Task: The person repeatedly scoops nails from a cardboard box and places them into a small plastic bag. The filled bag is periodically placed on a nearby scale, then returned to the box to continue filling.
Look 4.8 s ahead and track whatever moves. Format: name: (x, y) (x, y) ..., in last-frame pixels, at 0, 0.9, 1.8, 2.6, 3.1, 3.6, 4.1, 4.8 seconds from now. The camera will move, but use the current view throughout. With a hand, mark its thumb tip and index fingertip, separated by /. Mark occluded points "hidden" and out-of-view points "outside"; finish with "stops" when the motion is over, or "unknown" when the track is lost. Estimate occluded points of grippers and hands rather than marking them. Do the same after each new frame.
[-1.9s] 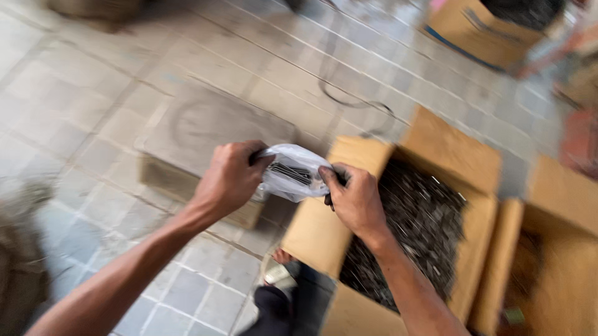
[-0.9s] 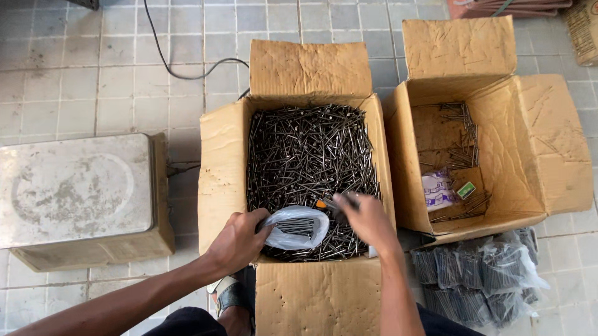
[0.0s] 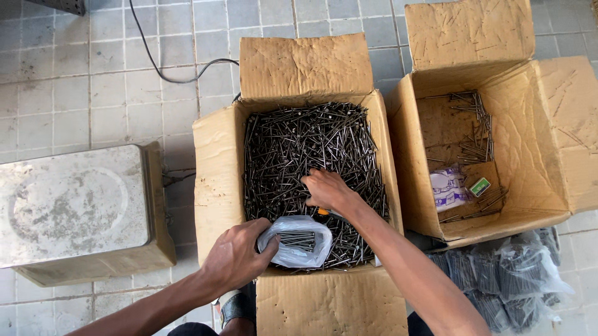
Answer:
handful of steel nails: hidden hidden (315, 181) (302, 158) (299, 153) (298, 155) (288, 171) (289, 167)
left hand: (278, 242)/(267, 246) (271, 209)/(268, 219) (265, 193)/(266, 208) (260, 138)/(278, 165) (289, 140)/(296, 149) (290, 152)/(297, 161) (283, 163)/(284, 168) (287, 148)/(284, 158)
right hand: (308, 209)/(308, 190) (302, 204)/(311, 199) (311, 191)/(312, 184) (312, 161)/(302, 162) (289, 165)/(287, 159) (292, 171)/(303, 162) (274, 197)/(284, 187) (288, 182)/(290, 175)

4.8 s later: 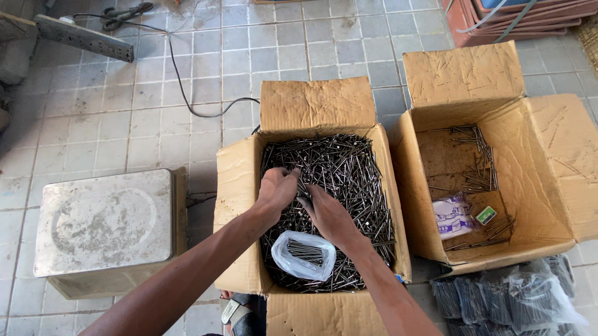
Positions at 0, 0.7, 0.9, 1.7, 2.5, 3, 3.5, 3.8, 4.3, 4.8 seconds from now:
handful of steel nails: (302, 189) (322, 175) (324, 181) (334, 185) (316, 221) (298, 247) hidden hidden hidden hidden
left hand: (300, 173)/(297, 182) (309, 164)/(335, 177) (313, 168)/(338, 181) (327, 179)/(351, 190) (300, 244)/(284, 227) (290, 253)/(291, 250) (291, 270)/(290, 252) (295, 259)/(293, 248) (311, 254)/(301, 245) (307, 260)/(301, 247)
right hand: (300, 202)/(302, 197) (302, 173)/(314, 186) (304, 174)/(312, 180) (312, 177)/(324, 169) (304, 222)/(300, 231) (299, 265)/(295, 252) (295, 266)/(305, 270) (299, 263)/(305, 269) (299, 266)/(304, 262) (301, 269)/(300, 272)

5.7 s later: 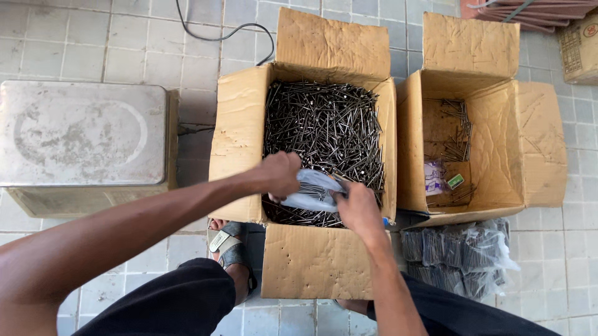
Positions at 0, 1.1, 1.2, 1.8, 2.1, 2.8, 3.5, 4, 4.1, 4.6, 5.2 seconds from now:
small translucent plastic bag of nails: (312, 190) (93, 136) (74, 139) (38, 136) (26, 143) (27, 142) (162, 153) (313, 197) (318, 203) (314, 197) (322, 190)
left hand: (292, 187)/(291, 186) (67, 115)/(74, 108) (44, 122)/(49, 114) outside/(5, 122) outside (20, 123)/(25, 121) (127, 149)/(137, 138) (291, 199)/(293, 200) (296, 202)/(299, 203) (290, 197)/(290, 200) (302, 173)/(292, 192)
right hand: (331, 205)/(331, 199) (154, 129)/(168, 147) (127, 128)/(147, 138) (83, 127)/(100, 137) (69, 118)/(102, 119) (21, 149)/(74, 140) (203, 141)/(212, 155) (341, 205)/(337, 210) (340, 209)/(339, 217) (313, 167)/(321, 153) (303, 171)/(304, 164)

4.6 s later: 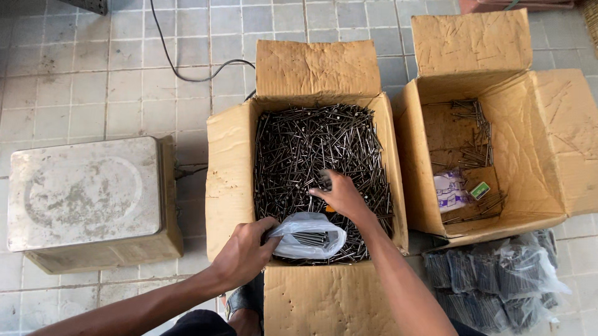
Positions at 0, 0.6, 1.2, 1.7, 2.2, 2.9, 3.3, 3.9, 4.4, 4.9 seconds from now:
handful of steel nails: hidden hidden hidden hidden hidden hidden (296, 166) (318, 148) (308, 162) (306, 159)
left hand: (280, 239)/(282, 241) (285, 215)/(281, 233) (276, 197)/(278, 227) (270, 188)/(266, 221) (266, 184)/(266, 217) (258, 167)/(267, 195) (258, 164)/(268, 194) (324, 174)/(296, 157) (312, 142)/(320, 146) (307, 138)/(314, 141)
right hand: (311, 196)/(320, 179) (302, 200)/(304, 191) (305, 197)/(305, 193) (316, 186)/(312, 181) (303, 167)/(286, 163) (299, 170)/(287, 163) (298, 171)/(291, 166) (324, 156)/(324, 157) (302, 177)/(299, 182) (304, 174)/(295, 175)

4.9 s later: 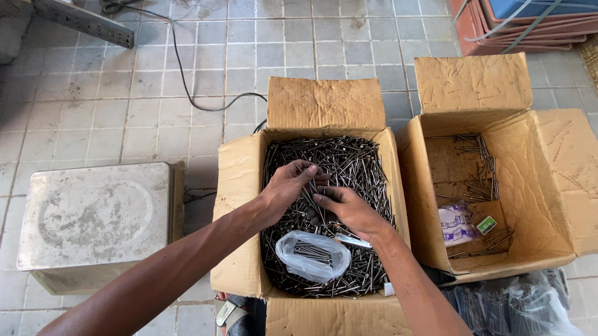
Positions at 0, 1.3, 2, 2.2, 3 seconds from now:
small translucent plastic bag of nails: (313, 256) (313, 256) (313, 256) (313, 256) (308, 267)
handful of steel nails: (315, 191) (326, 193) (332, 182) (350, 200) hidden
left hand: (317, 172)/(323, 174) (333, 174)/(335, 174) (325, 171)/(345, 191) (315, 221)/(317, 196) (303, 263)/(305, 253)
right hand: (312, 206)/(304, 206) (305, 205)/(308, 212) (322, 187)/(318, 191) (347, 200)/(336, 202) (305, 267)/(309, 272)

